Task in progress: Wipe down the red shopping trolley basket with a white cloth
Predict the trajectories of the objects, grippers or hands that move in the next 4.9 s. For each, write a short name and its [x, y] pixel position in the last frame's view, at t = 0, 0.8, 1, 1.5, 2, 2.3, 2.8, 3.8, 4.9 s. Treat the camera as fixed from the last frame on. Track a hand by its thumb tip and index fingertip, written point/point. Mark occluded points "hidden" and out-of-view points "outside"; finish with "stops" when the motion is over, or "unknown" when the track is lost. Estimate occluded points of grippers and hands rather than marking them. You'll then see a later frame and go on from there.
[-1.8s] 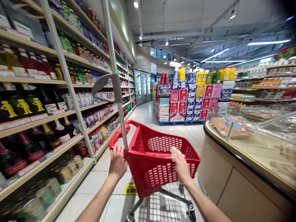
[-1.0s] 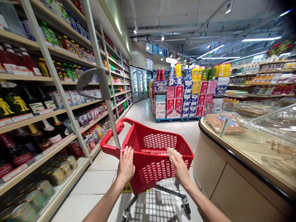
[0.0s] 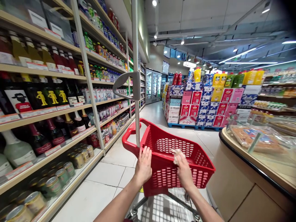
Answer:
red shopping trolley: [169, 160] [168, 159] [167, 160] [166, 162] [174, 159] [175, 154] [176, 157] [171, 165] [170, 165]
crumpled white cloth: [177, 155] [139, 159] [137, 111] [135, 109] [159, 154] [167, 154] [197, 153] [174, 151] [184, 157]
left hand: [151, 166]/[151, 150] [126, 158]/[131, 143] [126, 159]/[131, 144] [128, 162]/[132, 146] [142, 162]/[146, 150] [157, 155]/[154, 148] [172, 153]/[167, 142] [163, 172]/[166, 151] [180, 160]/[180, 149]
right hand: [176, 164]/[169, 153] [141, 162]/[134, 156] [143, 127]/[135, 120] [142, 126]/[132, 120] [165, 165]/[157, 156] [173, 166]/[166, 158] [205, 162]/[194, 155] [188, 166]/[176, 153] [189, 159]/[186, 147]

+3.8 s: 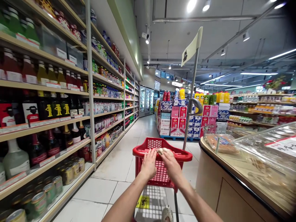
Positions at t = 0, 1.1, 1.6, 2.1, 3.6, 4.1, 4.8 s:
red shopping trolley: [160, 162] [159, 162] [162, 157] [161, 156] [161, 151] [163, 155] [162, 154]
crumpled white cloth: [161, 151] [169, 155] [161, 149] [154, 144] hidden [162, 150] [161, 148]
left hand: [153, 167]/[156, 151] [166, 157]/[166, 150] unknown
right hand: [171, 160]/[163, 152] [171, 155]/[171, 148] [177, 150]/[177, 145] [182, 150]/[182, 144] [172, 144]/[167, 139] [180, 153]/[177, 148] [172, 149]/[169, 142]

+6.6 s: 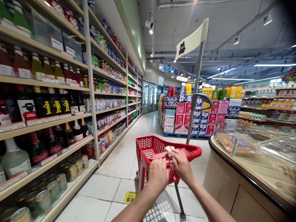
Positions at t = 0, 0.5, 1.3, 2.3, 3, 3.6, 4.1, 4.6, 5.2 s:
red shopping trolley: [157, 159] [153, 159] [155, 184] [159, 183] [157, 185] stops
crumpled white cloth: [170, 150] [179, 157] [181, 167] [198, 153] [183, 165] [189, 163] [196, 163] [191, 165] [200, 165]
left hand: [168, 169]/[166, 162] [180, 170]/[174, 161] [150, 195]/[150, 177] [151, 198]/[153, 178] [147, 199]/[151, 180] [145, 200]/[150, 179] [159, 201]/[162, 179] [158, 202]/[161, 179] [156, 203]/[160, 179]
right hand: [175, 157]/[171, 152] [184, 161]/[179, 159] [187, 171]/[182, 166] [195, 158]/[195, 151] [194, 169]/[187, 163] [197, 172]/[188, 163] [197, 173]/[189, 164] [197, 175]/[189, 165] [199, 180]/[191, 169]

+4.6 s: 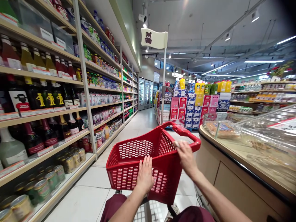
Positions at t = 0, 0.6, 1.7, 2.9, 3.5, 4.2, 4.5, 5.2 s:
red shopping trolley: [146, 163] [147, 163] [147, 161] [150, 167] [151, 164] [149, 163] stops
crumpled white cloth: [177, 144] [184, 142] [182, 150] [117, 165] [136, 178] [156, 172] [164, 169] [186, 143]
left hand: [148, 176]/[151, 159] [147, 177]/[151, 159] [150, 177]/[154, 160] [105, 194]/[107, 174] [117, 186]/[120, 166] [138, 177]/[140, 159] [145, 176]/[148, 159] [147, 175]/[148, 158]
right hand: [181, 152]/[175, 144] [182, 155]/[176, 146] [183, 167]/[179, 158] [119, 180]/[114, 173] [137, 182]/[131, 176] [161, 176]/[154, 168] [169, 174]/[163, 166] [188, 154]/[182, 145]

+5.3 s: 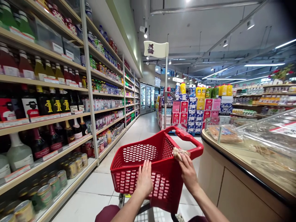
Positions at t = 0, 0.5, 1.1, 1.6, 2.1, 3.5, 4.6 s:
crumpled white cloth: [179, 153] [196, 145] [187, 145] [185, 148] [163, 163] [158, 157] [162, 155]
left hand: [149, 181]/[150, 162] [148, 180]/[150, 162] [147, 181]/[150, 163] [147, 180]/[150, 162] [148, 182]/[150, 163] [146, 182]/[147, 164] [135, 185]/[136, 165]
right hand: [186, 164]/[179, 154] [197, 157]/[191, 147] [186, 154]/[181, 149] [185, 158]/[178, 149] [167, 164]/[161, 159] [164, 163]/[157, 157] [160, 165]/[155, 156]

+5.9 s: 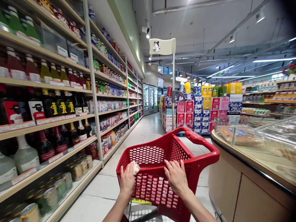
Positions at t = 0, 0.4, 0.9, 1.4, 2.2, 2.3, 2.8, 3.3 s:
crumpled white cloth: [135, 168] [130, 168] [133, 169] [140, 169] [145, 166] [156, 168] [151, 166] [138, 166]
left hand: [132, 174]/[138, 163] [125, 177]/[132, 165] [127, 178]/[135, 164] [130, 178]/[138, 165] [137, 176]/[144, 163] [143, 175]/[152, 163] [142, 173]/[149, 163] [136, 173]/[143, 162]
right hand: [167, 167]/[165, 161] [168, 168]/[165, 164] [168, 170]/[166, 164] [169, 170]/[166, 164] [176, 167]/[173, 161] [176, 167]/[173, 161] [180, 168]/[176, 161] [179, 171]/[174, 163]

